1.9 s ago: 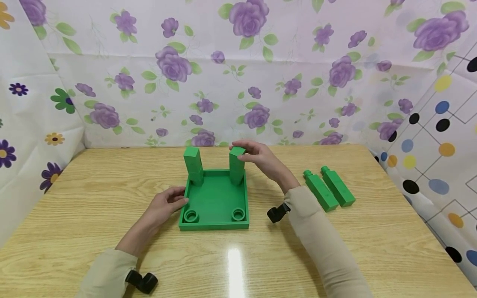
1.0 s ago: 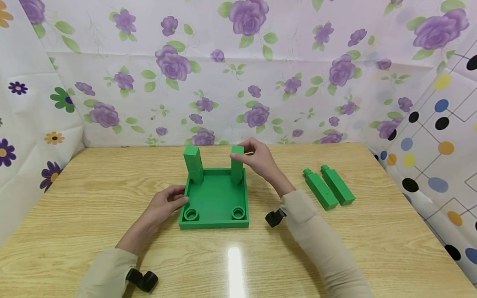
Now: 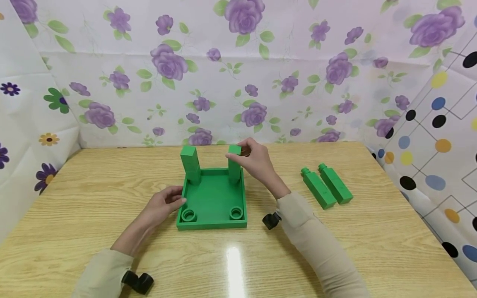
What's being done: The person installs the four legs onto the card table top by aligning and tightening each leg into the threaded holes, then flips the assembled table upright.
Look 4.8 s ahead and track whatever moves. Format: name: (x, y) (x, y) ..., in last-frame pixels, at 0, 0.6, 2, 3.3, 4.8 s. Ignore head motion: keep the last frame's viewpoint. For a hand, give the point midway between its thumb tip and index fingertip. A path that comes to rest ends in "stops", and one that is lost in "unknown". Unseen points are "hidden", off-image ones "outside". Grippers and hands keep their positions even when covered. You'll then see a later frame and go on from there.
green table leg: (318, 188) (318, 188) (317, 187) (316, 188) (284, 185)
right hand: (230, 151) (232, 153) (320, 190) (322, 196) (290, 170)

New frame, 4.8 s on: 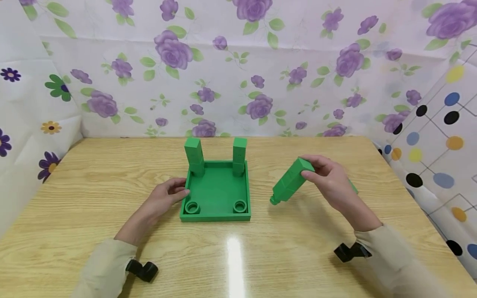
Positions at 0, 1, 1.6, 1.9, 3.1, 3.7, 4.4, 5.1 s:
green table leg: (291, 181) (246, 181) (214, 187) (197, 187) (187, 194) stops
right hand: (296, 166) (244, 161) (208, 169) (192, 170) (178, 181) (174, 182) (179, 180) (181, 184)

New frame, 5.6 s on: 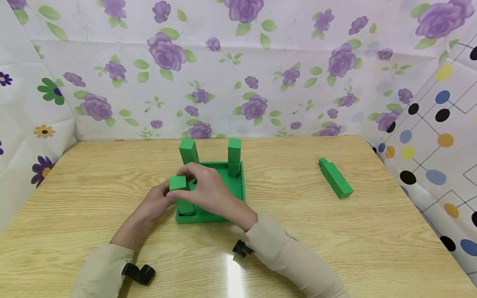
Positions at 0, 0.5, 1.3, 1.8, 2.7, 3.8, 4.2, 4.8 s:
right hand: (172, 185) (175, 175) (173, 184) (176, 182) (177, 186) (173, 183) (175, 185) (176, 189)

